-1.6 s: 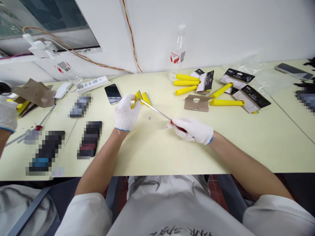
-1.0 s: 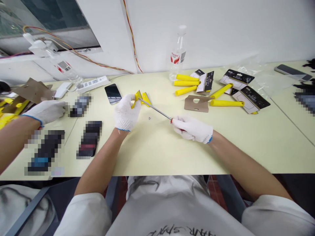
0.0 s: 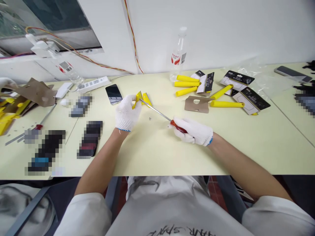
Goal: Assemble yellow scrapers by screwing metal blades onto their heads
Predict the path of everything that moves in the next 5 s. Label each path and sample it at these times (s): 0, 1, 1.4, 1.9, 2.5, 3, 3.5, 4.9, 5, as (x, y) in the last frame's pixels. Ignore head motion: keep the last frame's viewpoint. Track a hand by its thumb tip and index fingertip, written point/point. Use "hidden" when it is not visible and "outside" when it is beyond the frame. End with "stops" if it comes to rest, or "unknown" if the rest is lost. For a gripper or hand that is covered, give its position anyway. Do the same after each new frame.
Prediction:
right hand: (169, 119)/(172, 131) (168, 120)/(176, 129) (172, 116)/(176, 127) (171, 119)/(173, 128) (169, 120)/(171, 129) (170, 119)/(176, 129) (172, 118)/(174, 120) (169, 119)/(176, 127) (168, 123)/(179, 124)

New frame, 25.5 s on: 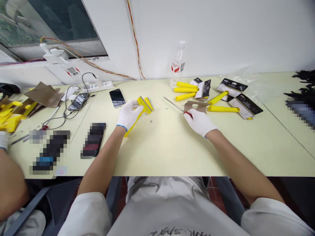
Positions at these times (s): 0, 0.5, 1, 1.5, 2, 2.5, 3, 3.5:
yellow scraper with metal blade: (139, 113) (135, 118) (132, 121) (137, 125) (137, 126) (138, 126) (137, 121) (151, 116)
left hand: (142, 107)/(141, 103) (141, 108)/(141, 107) (139, 102)/(148, 103) (151, 94)/(146, 115) (153, 98)/(149, 114) (154, 98)/(151, 115) (144, 108)/(144, 96) (154, 119)/(153, 106)
right hand: (185, 115)/(186, 119) (185, 117)/(187, 119) (178, 116)/(180, 113) (150, 111)/(145, 112) (151, 112)/(149, 116) (151, 112)/(150, 115) (157, 102)/(158, 105) (155, 110)/(156, 115)

